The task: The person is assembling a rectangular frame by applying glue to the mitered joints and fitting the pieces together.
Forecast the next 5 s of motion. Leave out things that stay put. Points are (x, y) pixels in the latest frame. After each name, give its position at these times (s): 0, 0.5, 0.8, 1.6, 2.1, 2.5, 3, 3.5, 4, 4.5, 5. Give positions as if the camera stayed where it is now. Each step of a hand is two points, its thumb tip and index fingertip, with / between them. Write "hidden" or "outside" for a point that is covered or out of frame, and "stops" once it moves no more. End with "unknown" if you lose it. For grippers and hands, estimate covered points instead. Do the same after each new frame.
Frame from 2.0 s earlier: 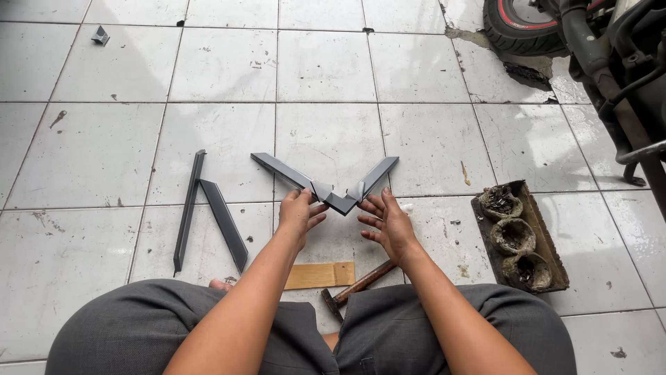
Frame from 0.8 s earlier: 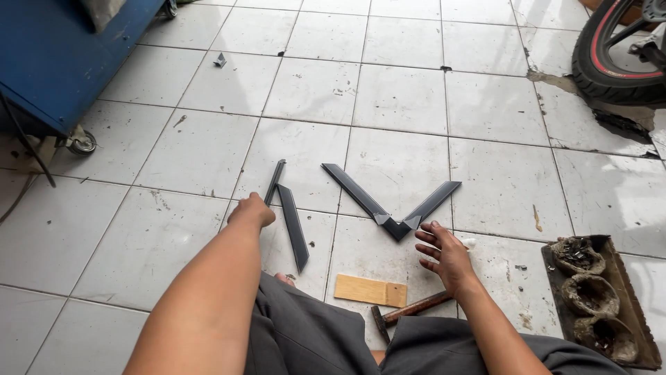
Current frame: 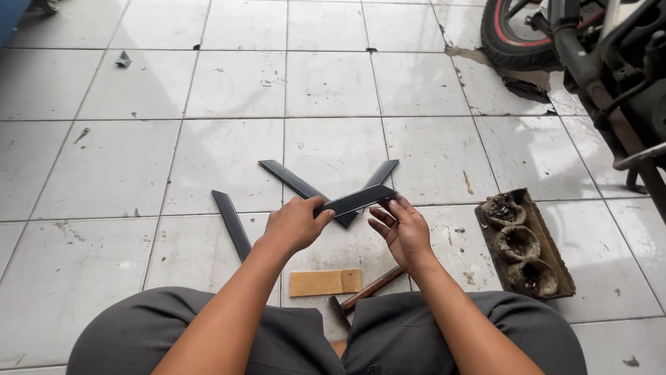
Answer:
dark gray mitered frame strip: (335, 207) (333, 198) (332, 205) (297, 205) (293, 217) (279, 196) stops
dark gray mitered frame strip: (234, 228) (234, 228) (234, 228) (234, 228) (230, 229) (297, 173) (317, 183) (324, 206) (333, 174) (339, 186) (353, 183)
left hand: (327, 212)/(322, 205) (325, 209)/(321, 208) (324, 215)/(319, 212) (317, 209)/(294, 185) (239, 238)/(223, 242) (300, 179)/(292, 164) (318, 194)/(316, 175) (312, 201)/(318, 181) (336, 208)/(334, 196) (338, 212)/(336, 211) (335, 203)/(340, 204)
right hand: (393, 204)/(388, 193) (396, 196)/(409, 192) (367, 206)/(377, 195) (348, 238)/(350, 226) (350, 243)/(359, 250) (348, 242)/(355, 252) (345, 222)/(339, 217) (357, 212)/(350, 215) (355, 227)/(346, 215) (351, 222)/(353, 210) (348, 226)/(349, 225)

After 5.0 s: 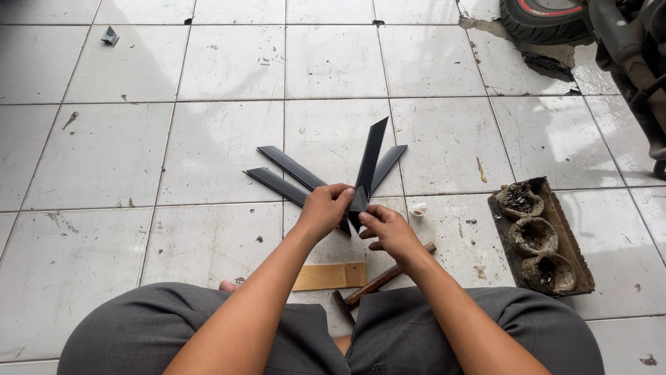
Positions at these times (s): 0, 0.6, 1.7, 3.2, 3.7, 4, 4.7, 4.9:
dark gray mitered frame strip: (295, 195) (300, 199) (293, 222) (298, 223) (294, 225) stops
dark gray mitered frame strip: (367, 171) (384, 182) (372, 189) (367, 190) stops
left hand: (347, 192)/(352, 193) (331, 229)/(339, 217) (347, 240)/(349, 227) (348, 241)/(349, 225) (347, 238)/(357, 204) (347, 238)/(363, 223) stops
right hand: (360, 216)/(360, 215) (378, 209)/(374, 214) (371, 223)/(372, 232) (366, 224)/(369, 235) (363, 230)/(366, 240) (359, 237)/(370, 248) (368, 237)/(371, 244) (366, 238)/(370, 244)

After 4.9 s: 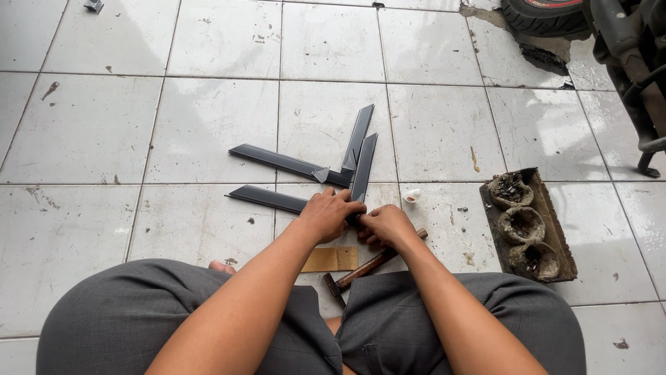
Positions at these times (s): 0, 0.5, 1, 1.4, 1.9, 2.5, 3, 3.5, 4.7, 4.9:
small white glue bottle: (412, 196) (412, 196) (412, 196) (412, 196) (377, 218) (378, 218) (376, 228) (369, 234) stops
right hand: (361, 222)/(364, 228) (358, 223)/(361, 232) (376, 233)/(378, 238) (410, 211)/(443, 185) (376, 214)/(374, 218) (379, 211)/(376, 213) (370, 235)/(380, 231) (369, 244)/(378, 241) stops

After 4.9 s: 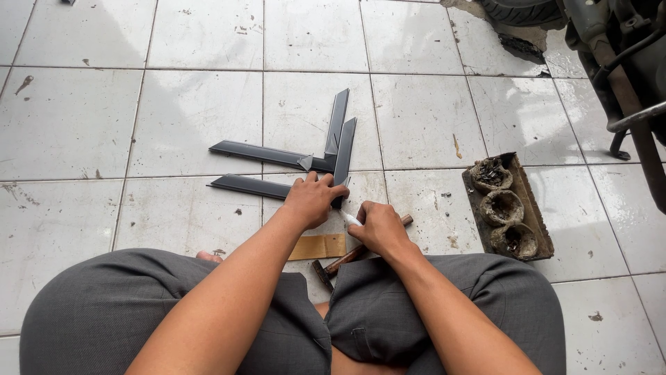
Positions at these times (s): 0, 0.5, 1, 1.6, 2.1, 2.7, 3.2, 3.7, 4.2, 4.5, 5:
dark gray mitered frame strip: (273, 190) (273, 190) (270, 189) (269, 188) (270, 187) (267, 182) (262, 183) (268, 192) (277, 149) (286, 98) (293, 85)
dark gray mitered frame strip: (344, 160) (344, 160) (341, 160) (340, 159) (341, 159) (339, 158) (337, 161) (347, 169) (372, 151) (402, 139) (398, 163)
small white glue bottle: (352, 220) (352, 220) (385, 193) (400, 184) stops
left hand: (327, 205)/(341, 193) (328, 205)/(341, 193) (324, 204)/(338, 191) (323, 203)/(338, 190) (323, 203)/(337, 192) (327, 203)/(329, 206) (312, 206)/(311, 187) (334, 200)/(326, 183) (320, 171)/(306, 172) (325, 150)/(322, 147) (312, 156)/(284, 107)
right hand: (351, 228)/(361, 228) (351, 227)/(362, 227) (380, 200)/(392, 189) (398, 194)/(417, 188) (332, 225)/(339, 220) (354, 196)/(358, 201) (354, 201)/(355, 204) (342, 189)/(347, 190) (354, 176)/(350, 183) (354, 177)/(358, 174) (341, 179)/(346, 184)

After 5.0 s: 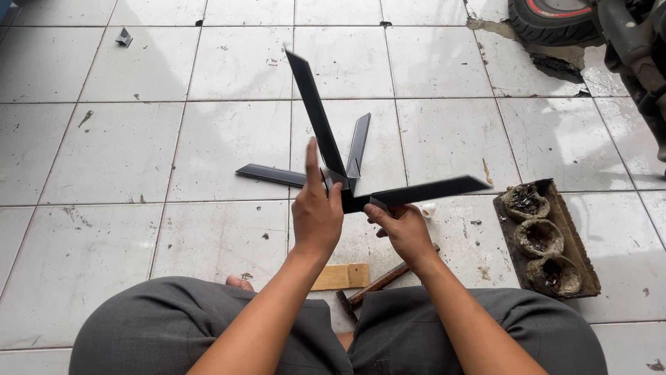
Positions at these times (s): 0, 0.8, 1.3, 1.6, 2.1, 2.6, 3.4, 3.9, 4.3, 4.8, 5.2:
dark gray mitered frame strip: (318, 120) (315, 128) (331, 123) (346, 132) (349, 133) (349, 132) (347, 132) stops
dark gray mitered frame strip: (421, 193) (419, 216) (406, 245) (403, 258) (388, 271) stops
small white glue bottle: (428, 211) (430, 210) (431, 209) (406, 208) (389, 220) (382, 221) (381, 221) (381, 220) (381, 220) (382, 220) (412, 202)
left hand: (336, 186)/(310, 141) (353, 214)/(349, 177) (344, 217)/(351, 181) (343, 219)/(357, 188) stops
right hand: (364, 208)/(369, 212) (373, 230)/(372, 208) (419, 221)/(433, 197) (395, 215)/(392, 209) (384, 232)/(382, 225) (376, 231)/(378, 224) (375, 231)/(376, 224) (375, 231)/(375, 225) (376, 230)/(375, 225) (375, 231)/(375, 225) (405, 210)/(408, 201)

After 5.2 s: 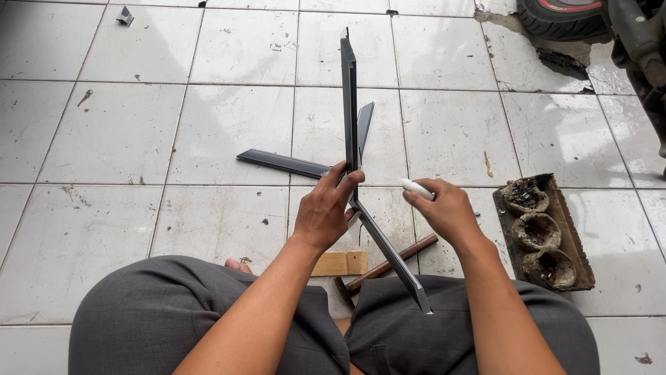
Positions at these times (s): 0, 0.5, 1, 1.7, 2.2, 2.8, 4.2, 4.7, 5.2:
dark gray mitered frame strip: (351, 115) (348, 113) (347, 113) (310, 136) (306, 142) (307, 140) (306, 143) (317, 140) (313, 143)
dark gray mitered frame strip: (392, 255) (393, 251) (394, 250) (342, 254) (340, 256) (340, 256) (347, 252) stops
small white glue bottle: (417, 190) (409, 193) (404, 194) (405, 191) (400, 199) (399, 199) hidden (438, 199) (438, 199)
left hand: (349, 206)/(360, 178) (348, 206)/(359, 176) (347, 206)/(359, 174) (351, 204)/(348, 180) (349, 204)/(344, 179) (352, 205)/(347, 179) (357, 200)/(349, 174) (368, 206)/(357, 178) (371, 199)/(354, 175)
right hand: (410, 197)/(413, 189) (406, 202)/(408, 193) (405, 205)/(405, 195) (396, 197)/(396, 194) (391, 207)/(393, 206) (389, 207)/(391, 207) (429, 184)/(446, 164) (378, 195)/(390, 173) (400, 186)/(404, 180)

